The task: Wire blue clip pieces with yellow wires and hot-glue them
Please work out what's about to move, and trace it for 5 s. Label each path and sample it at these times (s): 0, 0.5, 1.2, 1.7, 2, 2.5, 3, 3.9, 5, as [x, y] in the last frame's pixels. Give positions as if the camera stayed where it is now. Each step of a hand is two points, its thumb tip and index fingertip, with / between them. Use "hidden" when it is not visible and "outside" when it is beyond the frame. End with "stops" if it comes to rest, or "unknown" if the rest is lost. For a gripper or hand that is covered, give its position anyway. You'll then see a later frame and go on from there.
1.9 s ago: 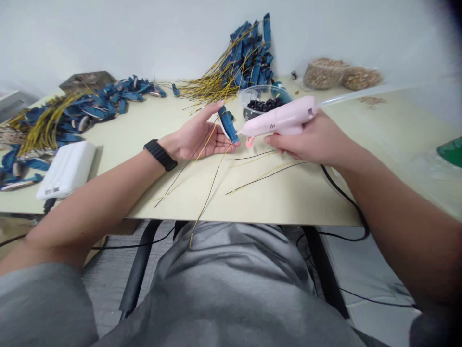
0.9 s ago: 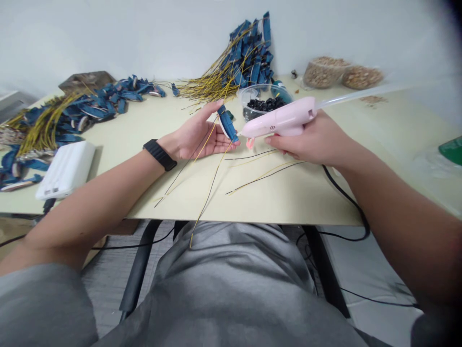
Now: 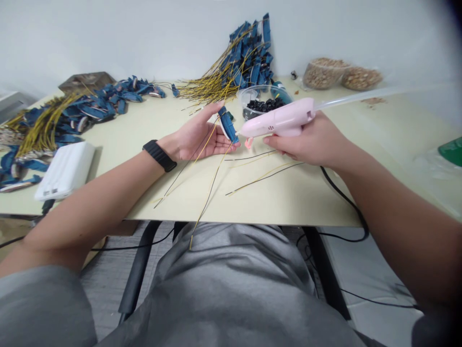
pink hot glue gun: [282, 119] [283, 119] [283, 120] [283, 121] [284, 120] [284, 118] [282, 118] [282, 117] [289, 109]
right hand: [265, 141]/[279, 142] [266, 141]/[278, 141] [267, 146]/[281, 145] [266, 145]/[279, 144] [266, 145]/[281, 144] [263, 144]/[279, 141] [266, 144]/[279, 142] [258, 143]/[272, 144] [260, 140]/[268, 133]

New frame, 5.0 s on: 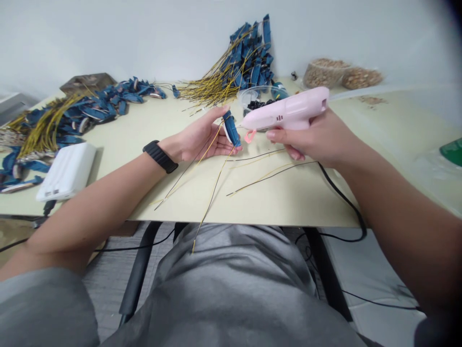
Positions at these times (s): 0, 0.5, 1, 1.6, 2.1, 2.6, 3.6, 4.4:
pink hot glue gun: [290, 110] [400, 87] [379, 119] [375, 117] stops
blue clip with yellow wires: [231, 128] [228, 127] [221, 131] [218, 136] [219, 142] [218, 142] [213, 134] [216, 134]
blue clip with yellow wires: [278, 172] [278, 172] [278, 172] [278, 172] [325, 152] [327, 147] hidden hidden
left hand: [223, 103]/[244, 138] [226, 100]/[234, 134] [220, 97]/[230, 137] [213, 111]/[226, 148] [216, 116]/[226, 153] [217, 109]/[225, 154] [199, 99]/[221, 148] [210, 102]/[227, 135]
right hand: [261, 141]/[269, 133] [352, 113]/[358, 109] [349, 140]/[358, 142] [346, 175]/[378, 172] [324, 167]/[320, 140] [328, 164]/[314, 134] [273, 2]/outside [221, 159]/[193, 107]

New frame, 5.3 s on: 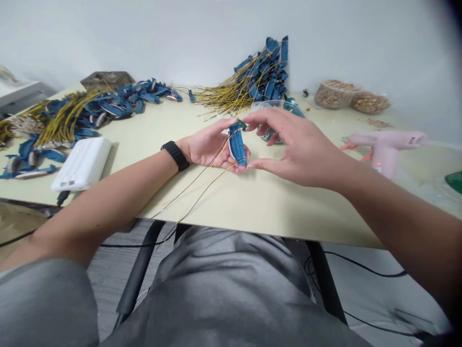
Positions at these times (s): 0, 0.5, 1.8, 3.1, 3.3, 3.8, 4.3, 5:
blue clip with yellow wires: [238, 147] [238, 150] [242, 152] [297, 177] [295, 175] [296, 174] [294, 173] [290, 172]
left hand: [238, 116]/[245, 152] [245, 124]/[246, 159] [245, 125]/[249, 161] [266, 119]/[250, 146] [284, 139]/[262, 155] [312, 197]/[294, 163] [303, 195]/[290, 167] [296, 193]/[293, 166]
right hand: [246, 165]/[233, 130] [246, 167]/[234, 136] [244, 177]/[232, 138] [290, 190]/[305, 177] [287, 189]/[303, 177] [313, 162]/[307, 166] [312, 171]/[302, 170] [296, 169]/[298, 172]

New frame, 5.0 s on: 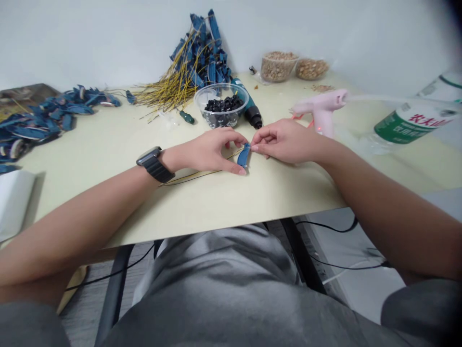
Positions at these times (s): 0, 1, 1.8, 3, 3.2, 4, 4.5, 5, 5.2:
right hand: [251, 152]/[253, 155] [247, 153]/[256, 153] [246, 150]/[257, 153] [254, 147]/[259, 150] [250, 161]/[256, 161] [249, 169]/[253, 169] [244, 172]/[253, 170] stops

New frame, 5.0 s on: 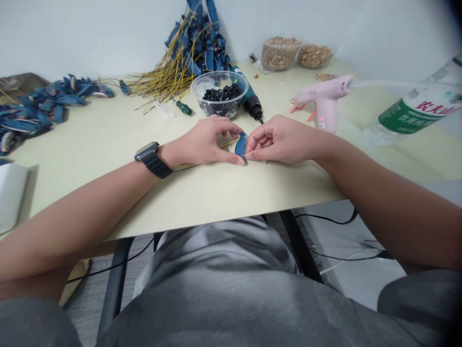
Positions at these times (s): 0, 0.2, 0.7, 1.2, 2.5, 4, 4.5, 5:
blue clip with yellow wires: [241, 146] [241, 146] [241, 146] [248, 145] [290, 144] [285, 138] stops
left hand: [248, 169]/[243, 139] [249, 168]/[243, 139] [249, 170]/[243, 139] [258, 167]/[248, 139] [299, 162]/[281, 146] [153, 90]/[145, 95] [227, 164]/[253, 142] [142, 98]/[138, 113]
right hand: [241, 165]/[252, 162] [242, 165]/[253, 161] [243, 165]/[253, 161] [268, 120]/[272, 125] [305, 133]/[311, 139] [203, 104]/[191, 84] [183, 127]/[193, 129] [209, 117]/[201, 111]

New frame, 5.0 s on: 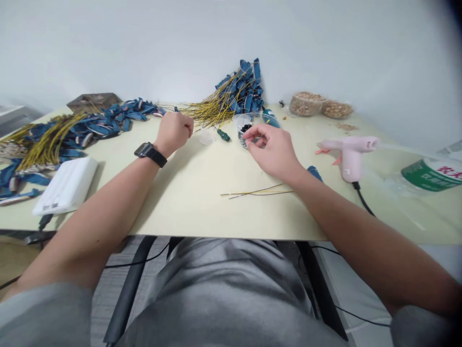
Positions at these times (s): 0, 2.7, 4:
right hand: [248, 147]/[242, 142] [253, 156]/[239, 156] [250, 158]/[238, 162]

